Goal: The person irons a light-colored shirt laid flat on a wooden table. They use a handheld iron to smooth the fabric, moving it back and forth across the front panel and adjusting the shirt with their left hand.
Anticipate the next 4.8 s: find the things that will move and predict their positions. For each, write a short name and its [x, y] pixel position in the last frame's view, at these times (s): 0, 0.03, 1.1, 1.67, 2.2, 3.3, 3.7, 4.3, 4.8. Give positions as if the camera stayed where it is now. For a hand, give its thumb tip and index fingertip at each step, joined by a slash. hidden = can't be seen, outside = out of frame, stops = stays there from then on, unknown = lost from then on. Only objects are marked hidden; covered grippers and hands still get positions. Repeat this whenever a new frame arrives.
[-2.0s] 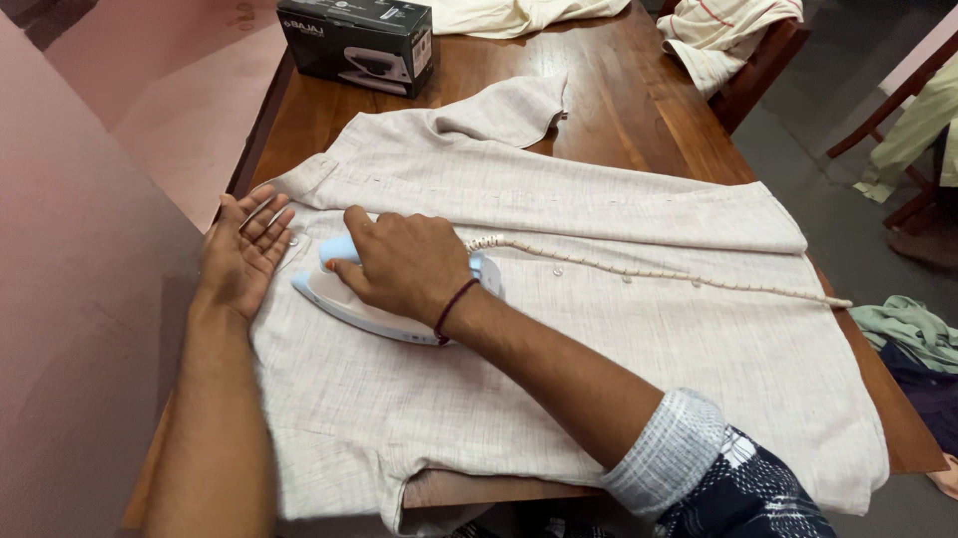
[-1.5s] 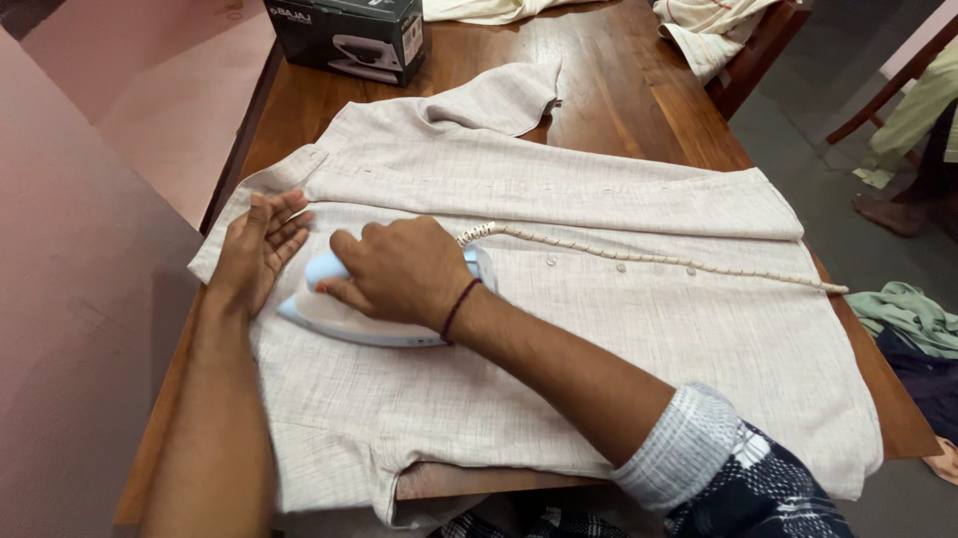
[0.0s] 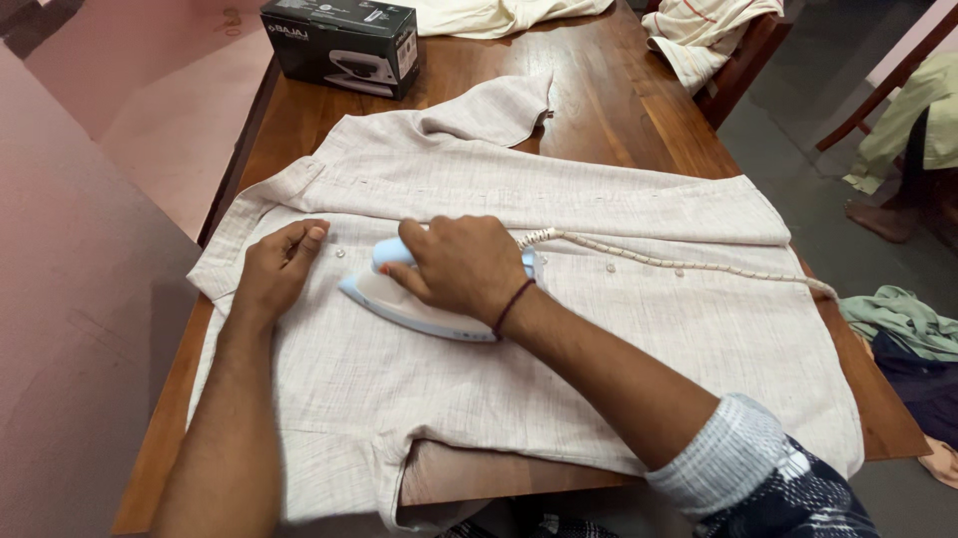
white and blue iron: [437, 293] [438, 297] [476, 296] [499, 355] [528, 309] [579, 319] [583, 336] [618, 393] [682, 383]
left hand: [323, 230]/[325, 226] [324, 231]/[325, 227] [346, 264]/[336, 238] [350, 265]/[341, 236] [360, 280]/[344, 242] stops
right hand: [384, 268]/[423, 248] [384, 273]/[424, 252] [430, 271]/[470, 254] [457, 345]/[501, 321] [484, 280]/[524, 264] [538, 293]/[584, 278] [547, 320]/[596, 302] [587, 388]/[629, 355] [658, 371]/[688, 337]

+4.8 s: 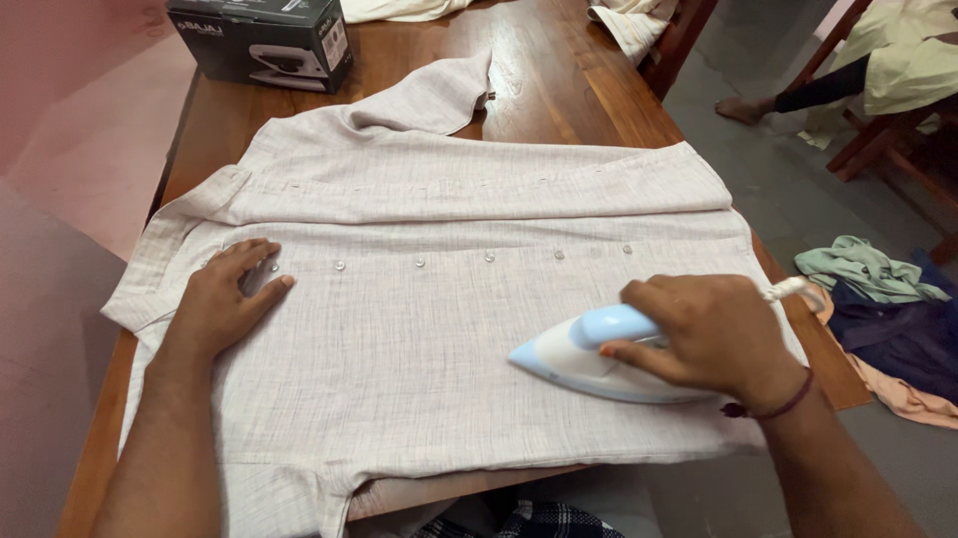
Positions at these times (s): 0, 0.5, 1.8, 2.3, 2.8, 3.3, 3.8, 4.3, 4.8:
white and blue iron: [626, 356] [686, 286] [862, 188] [575, 264] [549, 266] stops
left hand: [290, 283]/[274, 247] [290, 275]/[277, 244] [404, 506]/[395, 514] [438, 334]/[436, 318] [396, 473]/[399, 474] [417, 281]/[435, 271] [467, 171]/[450, 148] [449, 209]/[434, 175] [300, 242]/[266, 207]
right hand: [601, 347]/[630, 309] [722, 268]/[730, 247] [921, 206]/[891, 203] [566, 245]/[592, 222] [512, 247]/[554, 230] stops

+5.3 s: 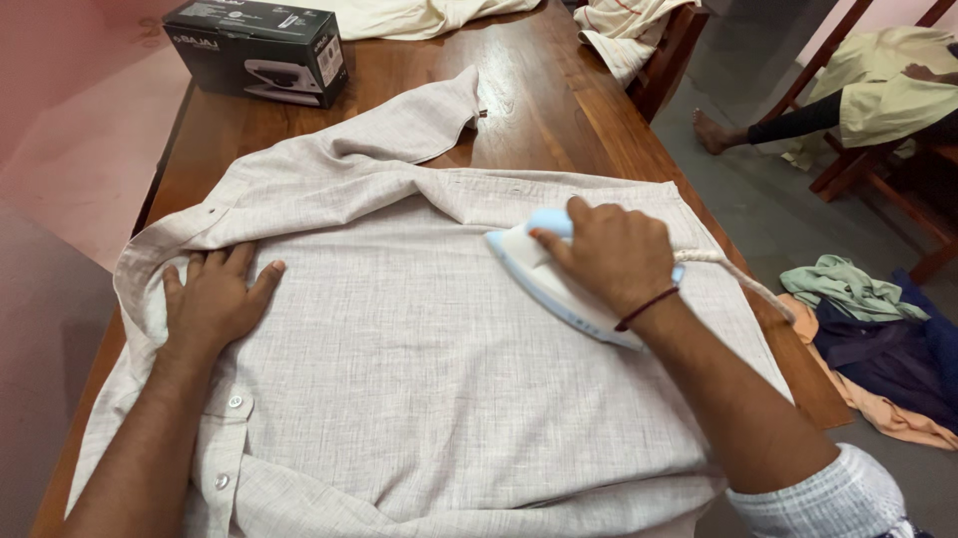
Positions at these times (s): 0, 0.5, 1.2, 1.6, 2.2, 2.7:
white and blue iron: [576, 279] [673, 246] [580, 277] [387, 340] [414, 292] [432, 294]
left hand: [282, 267]/[250, 240] [285, 270]/[252, 241] [274, 269]/[265, 249] stops
right hand: [531, 236]/[582, 240] [638, 193]/[684, 195] [535, 237]/[574, 221] [337, 325]/[391, 295] [350, 265]/[402, 248] [379, 273]/[429, 255]

